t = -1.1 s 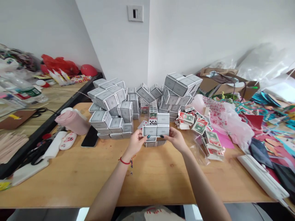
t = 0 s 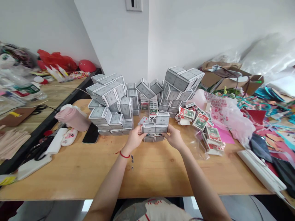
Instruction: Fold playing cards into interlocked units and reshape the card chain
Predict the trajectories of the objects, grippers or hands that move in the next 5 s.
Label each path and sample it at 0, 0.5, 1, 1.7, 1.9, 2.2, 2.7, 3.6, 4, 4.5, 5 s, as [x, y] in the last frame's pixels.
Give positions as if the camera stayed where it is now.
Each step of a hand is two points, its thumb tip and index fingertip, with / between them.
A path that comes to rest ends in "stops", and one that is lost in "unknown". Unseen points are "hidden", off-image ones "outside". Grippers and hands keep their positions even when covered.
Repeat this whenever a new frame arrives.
left hand: [147, 134]/[146, 129] [148, 136]/[147, 129] [148, 136]/[148, 129] [148, 137]/[148, 129] [148, 137]/[148, 129] [148, 136]/[148, 130] [148, 136]/[148, 132] [149, 136]/[148, 136] [149, 136]/[148, 136] [149, 135]/[149, 133] [148, 134]/[148, 133]
right hand: [163, 134]/[162, 129] [164, 134]/[163, 131] [164, 134]/[164, 132] [164, 134]/[163, 131] [164, 134]/[163, 131] [165, 135]/[164, 132] [165, 135]/[164, 133] [166, 135]/[165, 132] [166, 135]/[165, 134] [166, 134]/[165, 134] [166, 133]/[168, 136]

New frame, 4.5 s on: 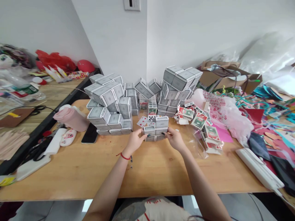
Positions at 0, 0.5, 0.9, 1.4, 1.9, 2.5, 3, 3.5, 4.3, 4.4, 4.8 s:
chain of folded gray playing cards: [155, 129] [155, 129] [156, 129] [156, 130] [157, 131] [158, 131] [161, 129] [161, 130] stops
left hand: [147, 135]/[147, 133] [147, 134]/[147, 132] [147, 134]/[147, 133] [147, 134]/[148, 132] [148, 138]/[146, 129] [151, 140]/[145, 128] [155, 139]/[151, 130] [155, 139]/[150, 131] [152, 138]/[147, 131] stops
right hand: [165, 134]/[164, 134] [165, 133]/[166, 136] [166, 133]/[166, 135] [165, 134]/[166, 136] [165, 135]/[165, 136] [166, 135]/[165, 137] [165, 136]/[164, 132] [163, 136]/[167, 131] [161, 139]/[172, 134] [161, 139]/[172, 133] [165, 144]/[171, 139]

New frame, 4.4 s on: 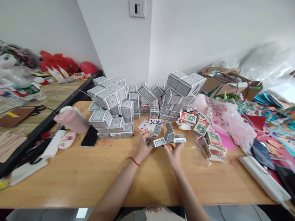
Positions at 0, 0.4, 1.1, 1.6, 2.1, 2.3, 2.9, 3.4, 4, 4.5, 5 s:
chain of folded gray playing cards: [164, 136] [165, 136] [163, 135] [162, 133] [161, 132] [160, 131] [160, 129] [161, 129] stops
right hand: [164, 145]/[175, 138] [167, 150]/[174, 145] [157, 149]/[154, 150] [157, 147]/[155, 149] [155, 146]/[153, 148] [155, 144]/[155, 147] [155, 142]/[155, 146] [160, 146]/[156, 142] [157, 143]/[156, 145] [157, 144]/[157, 146] [157, 144]/[159, 141]

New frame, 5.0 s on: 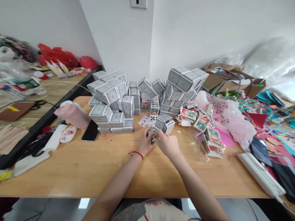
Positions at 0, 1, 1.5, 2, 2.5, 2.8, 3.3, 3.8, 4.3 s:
chain of folded gray playing cards: [163, 126] [162, 125] [162, 124] [161, 125] [160, 124] [159, 124] [162, 128] [161, 127] [157, 127]
left hand: [153, 140]/[154, 134] [153, 140]/[154, 132] [154, 139]/[153, 131] [153, 139]/[154, 132] [153, 139]/[155, 132] [153, 138]/[153, 131] [156, 141]/[153, 131] [155, 132]/[156, 128] [152, 132]/[152, 129]
right hand: [156, 139]/[159, 136] [157, 140]/[162, 135] [156, 139]/[160, 136] [155, 139]/[159, 138] [154, 138]/[158, 136] [156, 137]/[155, 134] [163, 139]/[165, 138] [166, 139]/[165, 136] [163, 137]/[163, 135]

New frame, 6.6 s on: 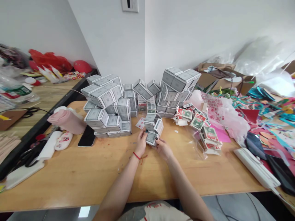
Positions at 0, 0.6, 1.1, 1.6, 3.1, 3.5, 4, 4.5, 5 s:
chain of folded gray playing cards: [153, 128] [154, 132] [154, 134] [152, 134] [154, 135] [153, 135] stops
left hand: [148, 133]/[148, 130] [152, 139]/[153, 131] [153, 128]/[155, 127] [150, 128]/[152, 130] [148, 129]/[148, 131] [147, 129]/[148, 131] [148, 129]/[149, 132] [146, 129]/[149, 129] [146, 128]/[147, 131]
right hand: [156, 139]/[153, 137] [159, 142]/[161, 132] [160, 138]/[165, 124] [154, 141]/[159, 130] [162, 144]/[163, 147] [163, 144]/[163, 148] [161, 142]/[161, 145] [158, 139]/[157, 142] [157, 137]/[153, 138]

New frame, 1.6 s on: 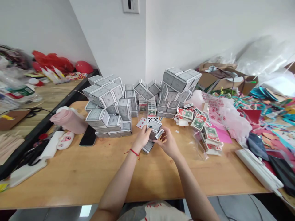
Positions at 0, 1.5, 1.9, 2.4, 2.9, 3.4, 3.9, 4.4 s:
right hand: [155, 141]/[160, 130] [163, 144]/[164, 147] [163, 144]/[164, 147] [161, 142]/[161, 144] [159, 139]/[157, 142] [157, 137]/[154, 138] stops

